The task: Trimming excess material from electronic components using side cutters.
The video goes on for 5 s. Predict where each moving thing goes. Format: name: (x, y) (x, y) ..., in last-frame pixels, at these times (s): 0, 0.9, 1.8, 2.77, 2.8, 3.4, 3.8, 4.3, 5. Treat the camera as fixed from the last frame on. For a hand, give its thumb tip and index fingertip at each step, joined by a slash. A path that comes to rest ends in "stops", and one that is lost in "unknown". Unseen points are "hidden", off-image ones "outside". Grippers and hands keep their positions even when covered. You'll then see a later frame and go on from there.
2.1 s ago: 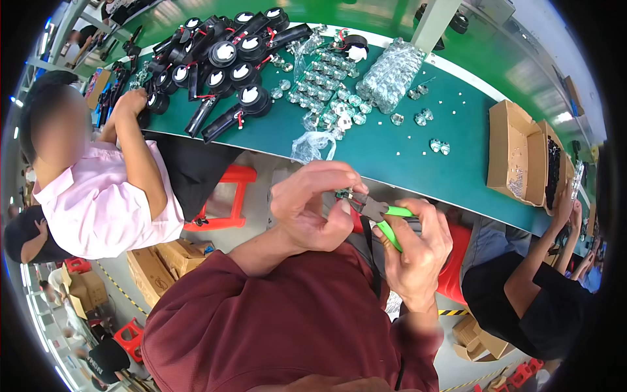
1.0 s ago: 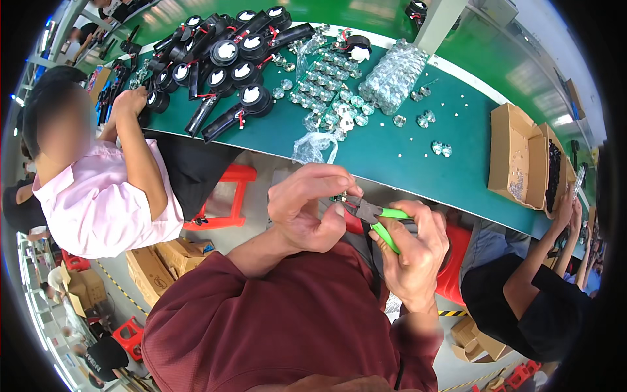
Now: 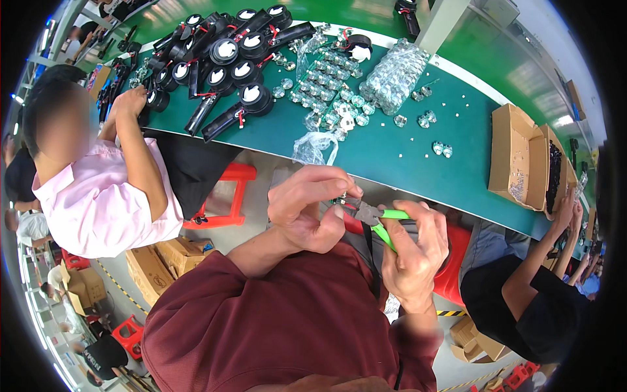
green-handled side cutters: (372, 216) (373, 216) (374, 217) (461, 255) (502, 274) (408, 211) (379, 213) (378, 214) (381, 221)
small round circuit board: (340, 199) (340, 201) (340, 203) (318, 177) (313, 179) (319, 182) (333, 192) (338, 198) (343, 206)
right hand: (390, 230)/(388, 216) (390, 235)/(387, 216) (394, 233)/(391, 216) (401, 235)/(397, 221) (431, 238)/(431, 220) (411, 233)/(409, 211) (390, 234)/(386, 213) (398, 231)/(388, 206) (404, 233)/(400, 213)

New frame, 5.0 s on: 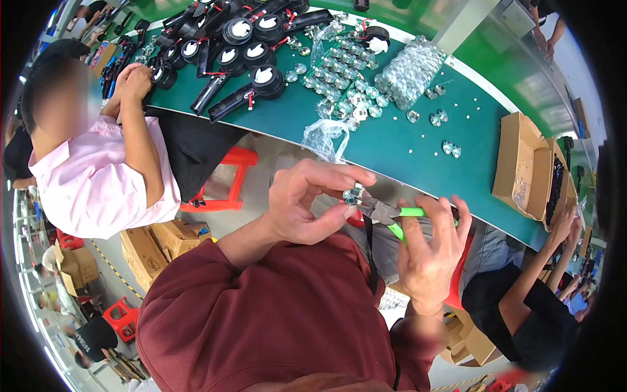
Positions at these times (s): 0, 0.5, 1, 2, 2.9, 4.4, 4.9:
green-handled side cutters: (388, 215) (382, 221) (459, 209) (428, 190) (485, 155) (471, 159) (479, 150)
small round circuit board: (353, 195) (348, 200) (331, 171) (334, 163) hidden hidden hidden
left hand: (349, 208)/(347, 182) (340, 203)/(344, 188) (320, 182)/(324, 154) (329, 168)/(324, 152) (187, 92)/(183, 90) (138, 66)/(136, 66) (276, 39)/(274, 26)
right hand: (410, 228)/(408, 207) (398, 229)/(405, 213) (439, 211)/(453, 206) (416, 202)/(425, 192) (477, 162)/(484, 162) (467, 169)/(473, 165) (470, 167)/(478, 152)

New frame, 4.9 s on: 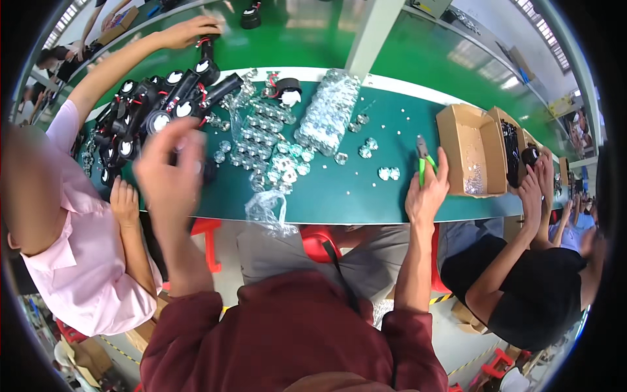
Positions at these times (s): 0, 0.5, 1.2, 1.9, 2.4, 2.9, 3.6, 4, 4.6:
green-handled side cutters: (423, 156) (414, 160) (439, 191) (375, 217) (370, 221) (383, 223) (385, 236) (388, 237) (393, 240)
small round circuit board: (341, 158) (355, 168) (378, 185) (350, 235) (349, 235) (360, 240) (360, 252) (360, 251) (360, 259)
left hand: (192, 137)/(187, 124) (348, 174)/(352, 151) (376, 196)/(382, 179) (350, 244)/(359, 228) (344, 244)/(349, 228) (352, 244)/(360, 232) (351, 257)/(358, 243) (351, 260)/(357, 243) (352, 267)/(354, 249)
right hand: (418, 175)/(423, 159) (410, 178)/(415, 163) (416, 197)/(416, 191) (357, 234)/(358, 229) (353, 237)/(352, 238) (364, 238)/(362, 235) (367, 252)/(363, 252) (366, 254)/(363, 250) (367, 258)/(366, 252)

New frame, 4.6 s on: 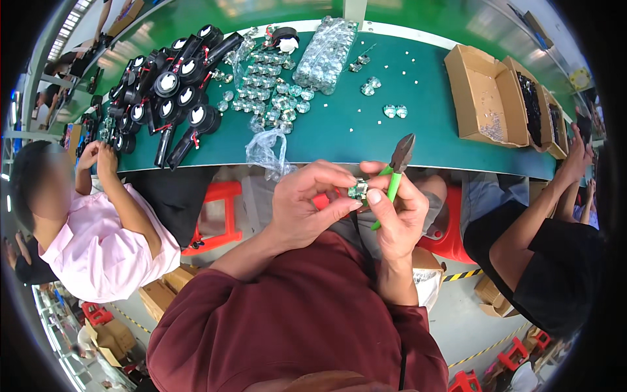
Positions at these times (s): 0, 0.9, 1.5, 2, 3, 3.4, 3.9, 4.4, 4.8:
green-handled side cutters: (397, 171) (357, 194) (359, 190) (362, 193) (354, 198) (355, 199) (349, 200) stops
small round circuit board: (359, 190) (316, 170) (320, 172) (324, 175) (316, 179) (317, 181) (309, 183) (306, 186) (302, 181)
left hand: (352, 203)/(352, 179) (310, 183)/(314, 154) (318, 186)/(317, 157) (321, 186)/(322, 159) (318, 187)/(317, 162) (320, 192)/(318, 163) (303, 192)/(308, 167) (301, 195)/(304, 169) (302, 191)/(299, 165)
right hand: (369, 193)/(367, 185) (370, 215)/(363, 195) (372, 214)/(368, 192) (377, 214)/(376, 197) (356, 218)/(368, 206) (357, 221)/(370, 209) (352, 220)/(363, 207) stops

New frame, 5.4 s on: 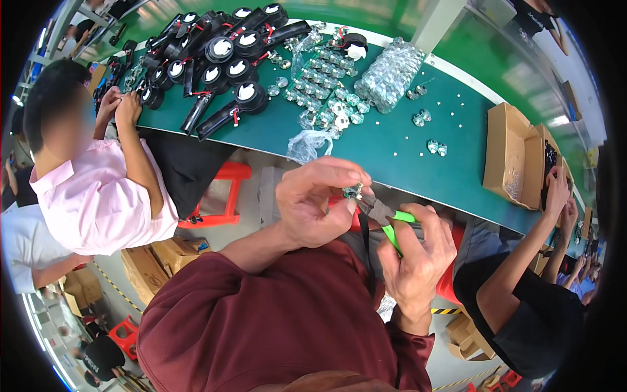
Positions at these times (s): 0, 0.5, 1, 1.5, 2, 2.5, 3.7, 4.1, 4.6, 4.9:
green-handled side cutters: (384, 216) (383, 216) (382, 215) (380, 223) (469, 209) (470, 171) hidden (472, 155) stops
small round circuit board: (352, 192) (350, 190) (348, 192) (347, 199) (318, 164) (296, 154) (182, 108) (177, 109) hidden hidden
left hand: (348, 200)/(356, 177) (345, 199)/(355, 178) (344, 199)/(351, 179) (345, 205)/(350, 187) (320, 176)/(315, 152) (298, 168)/(288, 147) (187, 110)/(180, 111) (179, 114)/(176, 114) (135, 75)/(134, 75) (137, 71)/(137, 71)

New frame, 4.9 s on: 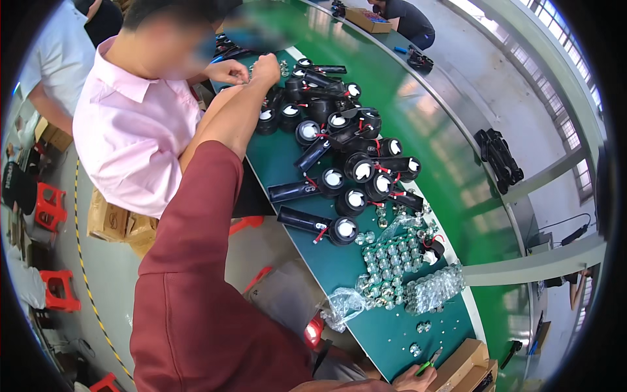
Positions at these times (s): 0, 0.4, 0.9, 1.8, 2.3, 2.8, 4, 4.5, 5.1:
green-handled side cutters: (430, 363) (429, 362) (438, 345) (431, 369) (415, 369) (413, 364) (399, 372) (382, 373) (381, 370)
small round circuit board: (420, 328) (420, 328) (420, 328) (417, 338) (399, 365) (397, 353) (389, 358) (395, 352) (391, 359)
small round circuit board: (427, 326) (427, 326) (427, 326) (425, 345) (405, 370) (400, 358) (427, 354) stops
left hand: (273, 65)/(272, 64) (272, 56)/(268, 51) (379, 199)/(382, 196) (410, 342)/(420, 335) (391, 363)/(399, 360) (392, 350)/(397, 349) (382, 353)/(394, 346) (384, 354)/(404, 342) (380, 360)/(395, 351)
right hand: (421, 362)/(429, 365) (419, 362)/(427, 366) (426, 357)/(435, 353) (421, 367)/(430, 361) (402, 369)/(401, 364) (398, 360)/(398, 359) (384, 363)/(391, 362) (372, 382)/(385, 377) (376, 385)/(387, 379)

